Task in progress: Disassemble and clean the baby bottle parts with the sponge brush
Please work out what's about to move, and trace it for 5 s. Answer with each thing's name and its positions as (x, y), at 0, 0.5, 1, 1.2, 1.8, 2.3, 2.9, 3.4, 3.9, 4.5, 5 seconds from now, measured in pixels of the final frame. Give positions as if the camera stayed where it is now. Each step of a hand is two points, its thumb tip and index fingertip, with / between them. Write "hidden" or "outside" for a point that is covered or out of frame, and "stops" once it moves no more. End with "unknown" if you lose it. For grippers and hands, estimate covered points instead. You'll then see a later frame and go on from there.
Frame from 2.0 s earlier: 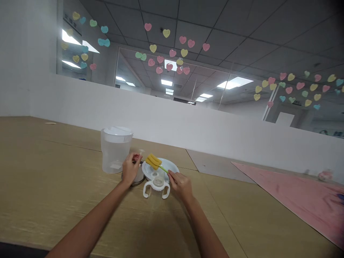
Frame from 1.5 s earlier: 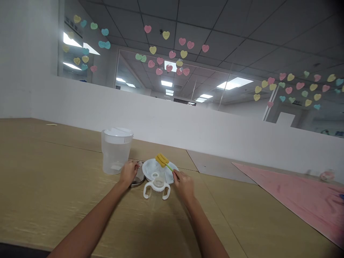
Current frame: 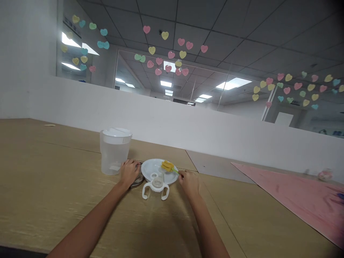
yellow sponge brush with green handle: (171, 168) (170, 172) (163, 169) (162, 168) (164, 162) (159, 166) (156, 168) (157, 162) (156, 163) (157, 161) (155, 167)
clear plastic bottle cap: hidden (163, 170) (157, 166) (156, 166) (156, 159) (151, 162) (147, 166) (148, 158) (148, 159) (148, 158) (146, 165)
left hand: (138, 165)/(140, 165) (140, 165)/(141, 166) (140, 166)/(142, 166) (141, 165)/(142, 166) (142, 163)/(143, 162) (148, 168)/(149, 156) (141, 163)/(143, 168) (146, 165)/(145, 154) (144, 165)/(146, 162) (146, 165)/(146, 155) (140, 163)/(145, 160)
right hand: (182, 175)/(178, 175) (179, 179)/(176, 177) (179, 178)/(171, 171) (178, 178)/(169, 171) (179, 174)/(172, 167) (179, 174)/(174, 171) (178, 174)/(171, 169) stops

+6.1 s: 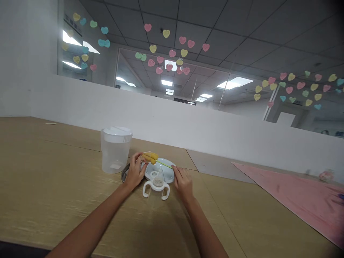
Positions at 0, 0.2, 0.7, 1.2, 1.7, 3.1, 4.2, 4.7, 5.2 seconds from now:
yellow sponge brush with green handle: (157, 161) (159, 158) (165, 157) (165, 159) (163, 164) (167, 167) (165, 169) stops
clear plastic bottle cap: (146, 156) (140, 155) (137, 165) (138, 168) (138, 167) (137, 163) hidden (137, 162) (137, 162)
left hand: (146, 163)/(145, 162) (141, 160)/(140, 156) (133, 167)/(138, 155) (133, 170)/(134, 156) (135, 167)/(137, 161) (137, 168)/(138, 163) (147, 166)/(149, 166) (153, 171)/(152, 175) (154, 172)/(154, 175)
right hand: (177, 173)/(171, 166) (179, 172)/(173, 165) (183, 171)/(179, 165) (182, 172)/(177, 167) (180, 172)/(176, 169) (183, 173)/(179, 174) (181, 173)/(178, 174) (179, 174)/(175, 174) (179, 174)/(175, 175)

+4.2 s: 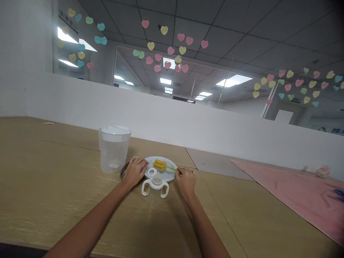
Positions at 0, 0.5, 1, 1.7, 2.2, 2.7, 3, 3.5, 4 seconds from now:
yellow sponge brush with green handle: (164, 167) (162, 167) (162, 167) (166, 164) (160, 168) (160, 166) (162, 164) (163, 158) (161, 162)
clear silicone bottle nipple: hidden hidden hidden hidden (149, 166) (145, 163) (146, 161) (144, 161) (137, 156)
left hand: (146, 165)/(148, 165) (152, 170)/(151, 174) (153, 170)/(153, 173) (153, 170)/(155, 167) (152, 168)/(152, 159) (147, 162)/(147, 160) (147, 163)/(148, 158) (143, 164)/(145, 156) (138, 156)/(134, 152)

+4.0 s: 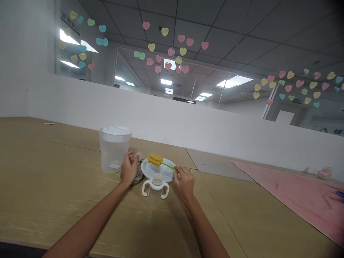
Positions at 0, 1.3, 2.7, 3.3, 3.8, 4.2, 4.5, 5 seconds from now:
yellow sponge brush with green handle: (161, 163) (164, 169) (163, 172) (162, 171) (163, 169) (162, 169) (163, 169) (165, 168)
white bottle collar ring: hidden hidden (151, 176) (151, 175) (151, 173) (151, 173) (150, 172) (147, 163)
clear silicone bottle nipple: (138, 156) (134, 166) hidden hidden hidden hidden hidden hidden
left hand: (138, 156)/(134, 153) (133, 167)/(136, 164) (148, 168)/(150, 168) (145, 171)/(147, 172) (147, 170)/(150, 167) (148, 171)/(149, 170) (149, 171)/(149, 168) (148, 166)/(146, 158)
right hand: (179, 170)/(174, 168) (184, 171)/(180, 174) (183, 172)/(180, 179) (181, 173)/(178, 180) (181, 173)/(178, 179) (180, 173)/(177, 179) (181, 172)/(177, 178) (182, 172)/(178, 176)

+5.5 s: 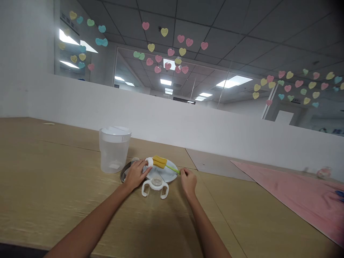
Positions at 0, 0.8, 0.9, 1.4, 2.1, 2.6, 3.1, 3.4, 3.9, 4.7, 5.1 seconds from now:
clear baby bottle with white handles: (156, 188) (156, 188) (156, 188) (156, 188) (156, 188) (159, 187) (167, 191) (169, 192) (152, 164) (138, 159) (138, 159)
white bottle collar ring: (149, 162) (135, 165) (134, 165) (133, 169) (132, 170) (130, 171) (130, 171) (130, 171) (130, 171) hidden hidden
left hand: (150, 167)/(148, 166) (138, 164)/(135, 166) (137, 164)/(134, 166) (136, 170)/(134, 165) (132, 169)/(135, 166) (156, 175)/(157, 176) (169, 205)/(169, 184) (172, 207)/(172, 182) (158, 170)/(147, 155) (145, 161)/(142, 152) (143, 164)/(145, 155)

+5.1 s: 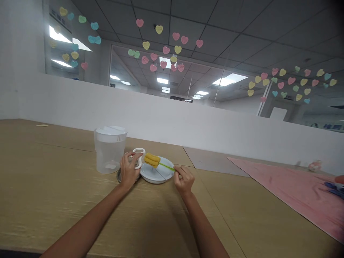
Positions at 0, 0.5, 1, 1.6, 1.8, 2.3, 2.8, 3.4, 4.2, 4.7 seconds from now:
clear baby bottle with white handles: (135, 158) (140, 161) (141, 162) (142, 162) (146, 164) (144, 162) (144, 162) (147, 162) (143, 160) (142, 159)
left hand: (140, 163)/(142, 154) (140, 166)/(148, 158) (142, 167)/(149, 158) (142, 167)/(150, 160) (144, 169)/(153, 162) (144, 167)/(152, 160) (144, 167)/(152, 160) (146, 167)/(156, 162) (142, 163)/(151, 157) (140, 163)/(150, 157)

